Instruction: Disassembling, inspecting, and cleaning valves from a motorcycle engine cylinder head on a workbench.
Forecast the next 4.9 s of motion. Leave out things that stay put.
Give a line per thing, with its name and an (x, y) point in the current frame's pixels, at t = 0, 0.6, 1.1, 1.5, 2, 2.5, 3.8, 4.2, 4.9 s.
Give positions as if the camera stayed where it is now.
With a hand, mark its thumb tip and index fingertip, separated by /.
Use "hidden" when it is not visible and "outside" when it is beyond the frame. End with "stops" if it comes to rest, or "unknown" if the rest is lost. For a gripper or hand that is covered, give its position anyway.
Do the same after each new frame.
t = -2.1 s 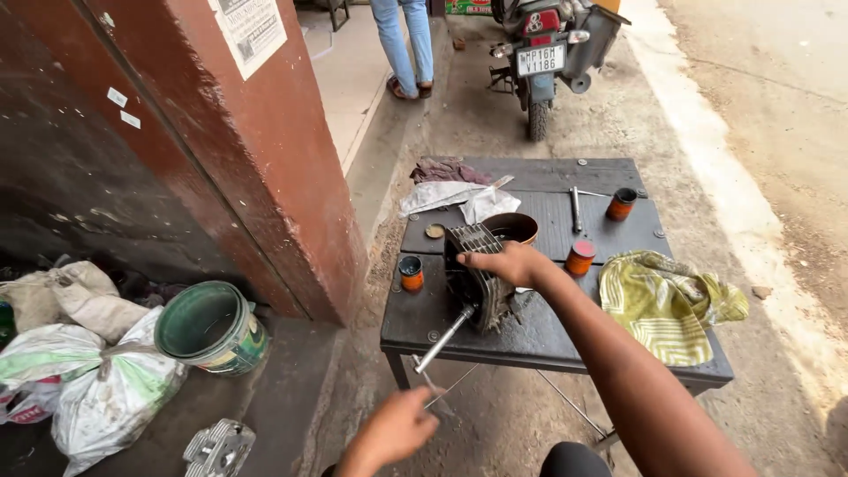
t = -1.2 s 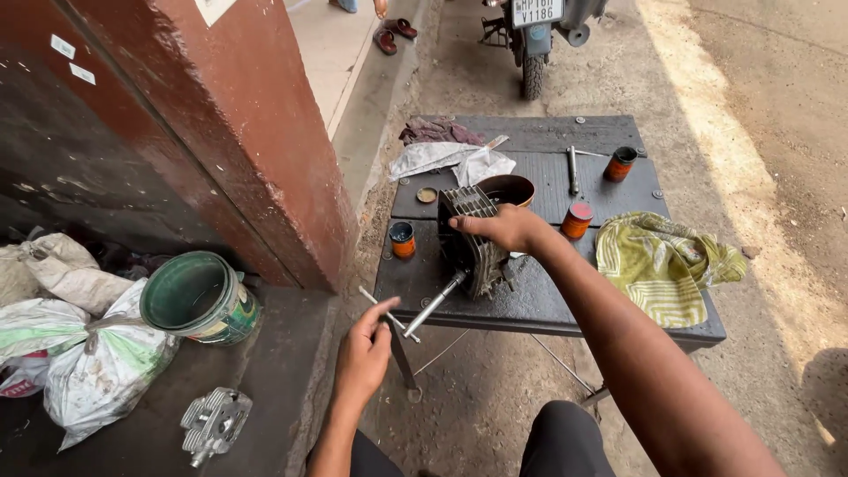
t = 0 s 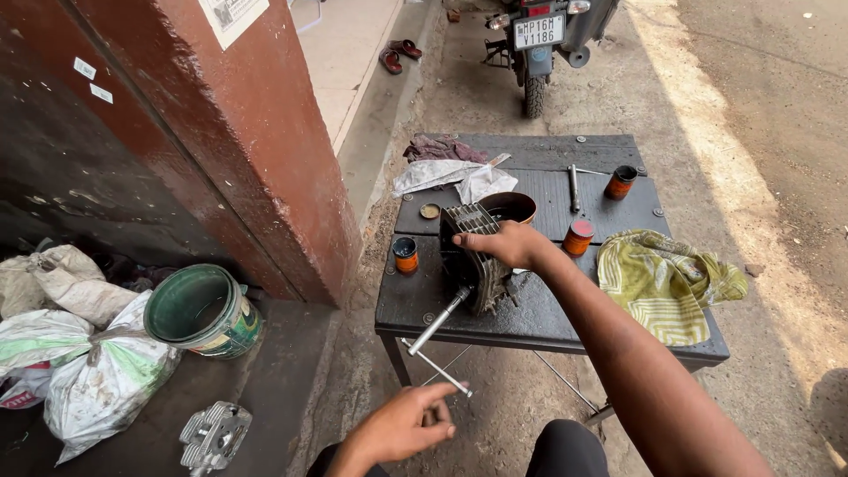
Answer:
left hand: (440, 413)/(452, 370) (411, 385)/(416, 349) (429, 381)/(430, 333) (421, 379)/(420, 328) (420, 385)/(419, 345) (440, 393)/(447, 349) (427, 394)/(431, 355) (432, 404)/(445, 368) (442, 405)/(440, 387)
right hand: (460, 241)/(498, 253) (461, 239)/(500, 251) (458, 239)/(495, 250) (466, 244)/(495, 258) (465, 243)/(500, 257) (462, 243)/(499, 251) (457, 237)/(496, 243) (456, 239)/(498, 244) (460, 237)/(480, 232)

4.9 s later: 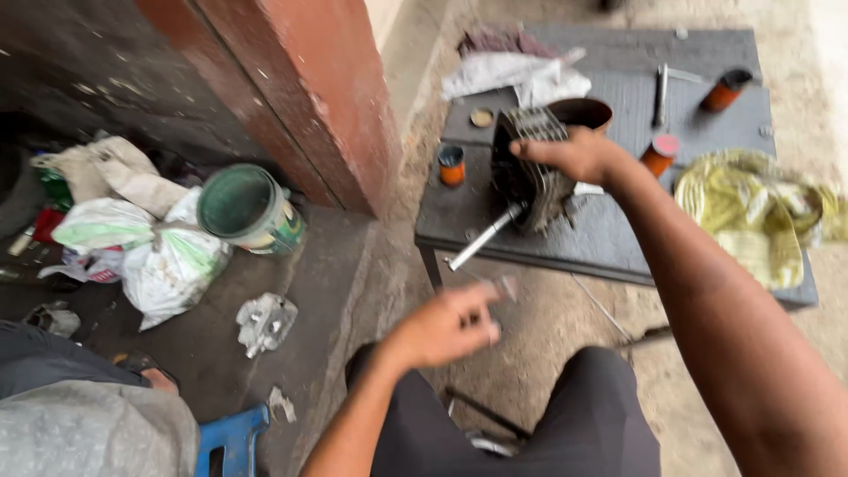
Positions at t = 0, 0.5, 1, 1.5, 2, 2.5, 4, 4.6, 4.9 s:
left hand: (481, 320)/(480, 303) (429, 272)/(435, 249) (473, 327)/(472, 320) (454, 274)/(459, 230) (456, 301)/(466, 271) (473, 294)/(486, 255) (432, 262)/(438, 235) (459, 285)/(467, 249) (475, 282)/(484, 244)
right hand: (516, 145)/(538, 144) (513, 151)/(555, 164) (514, 148)/(547, 157) (513, 146)/(557, 162) (513, 148)/(558, 154) (518, 149)/(559, 151) (518, 149)/(558, 156) (516, 146)/(559, 154) (516, 142)/(562, 160)

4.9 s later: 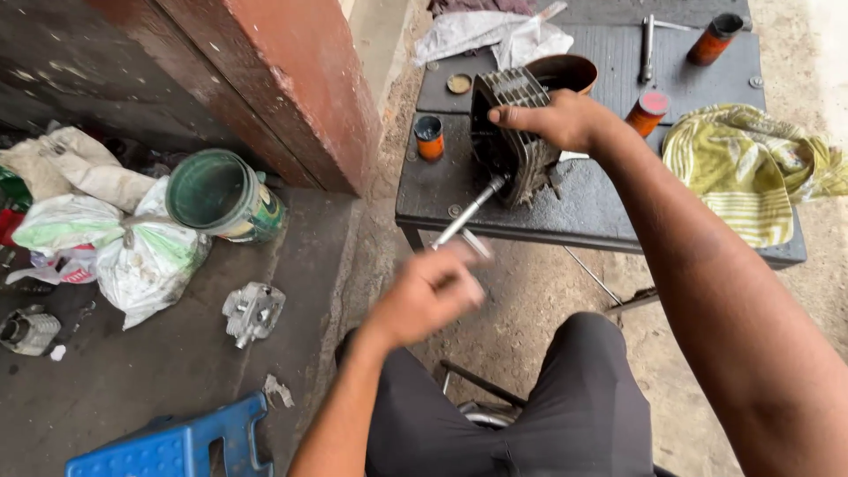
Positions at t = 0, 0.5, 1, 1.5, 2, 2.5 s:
left hand: (460, 273)/(468, 232) (428, 262)/(428, 226) (455, 299)/(465, 265) (430, 255)/(434, 219) (459, 302)/(473, 261) (433, 261)/(436, 221)

